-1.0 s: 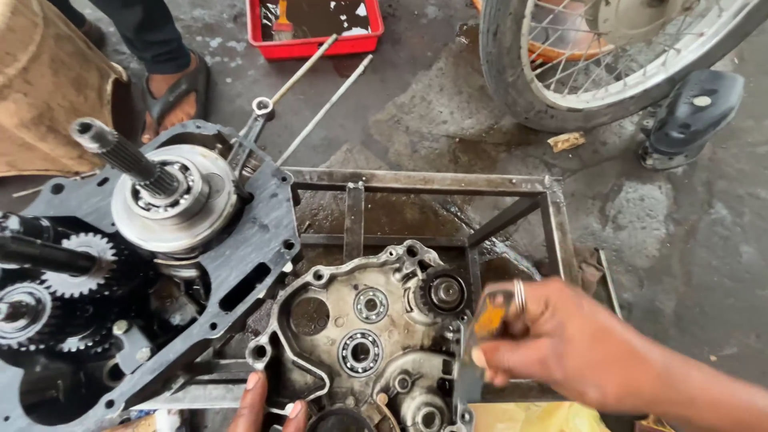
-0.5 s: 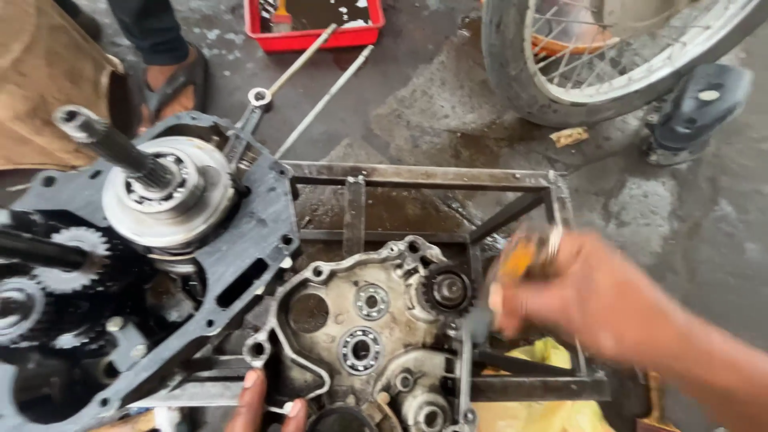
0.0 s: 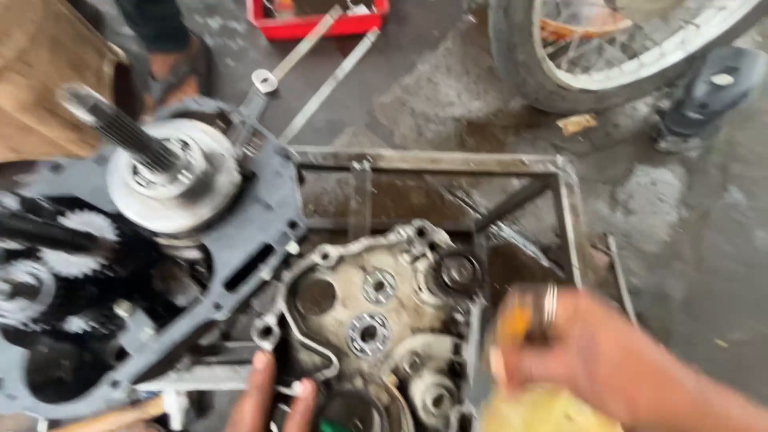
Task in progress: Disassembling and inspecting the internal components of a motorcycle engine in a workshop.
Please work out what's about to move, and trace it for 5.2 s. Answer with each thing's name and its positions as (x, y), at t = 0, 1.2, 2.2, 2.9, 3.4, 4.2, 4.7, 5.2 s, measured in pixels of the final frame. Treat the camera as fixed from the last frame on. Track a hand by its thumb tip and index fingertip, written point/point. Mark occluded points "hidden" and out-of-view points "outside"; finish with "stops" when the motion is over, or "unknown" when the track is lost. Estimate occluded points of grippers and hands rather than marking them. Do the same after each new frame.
metal scraper blade with orange patch: (506, 336) (513, 357) (536, 352) (543, 361) (530, 374) (507, 393) (519, 358) outside
left hand: (297, 390)/(296, 380) (293, 419)/(291, 388) outside/(310, 386) outside/(310, 389) outside/(311, 387) outside/(312, 386) outside/(315, 383) outside/(319, 381)
right hand: (499, 357)/(505, 356) (512, 384)/(509, 367) (537, 374)/(516, 354) (537, 378)/(516, 362) (518, 408)/(503, 396) (500, 409)/(487, 392) (516, 406)/(500, 388) outside

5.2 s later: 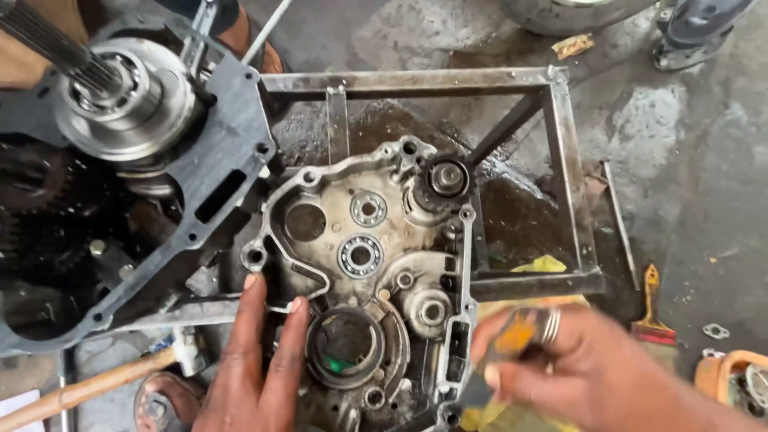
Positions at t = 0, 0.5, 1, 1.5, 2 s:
metal scraper blade with orange patch: (502, 353) (508, 353) (506, 333) (493, 317) (511, 333)
left hand: (294, 374)/(296, 299) (314, 378)/(296, 287) (299, 376)/(290, 286) (306, 371)/(289, 286) (274, 362)/(291, 284)

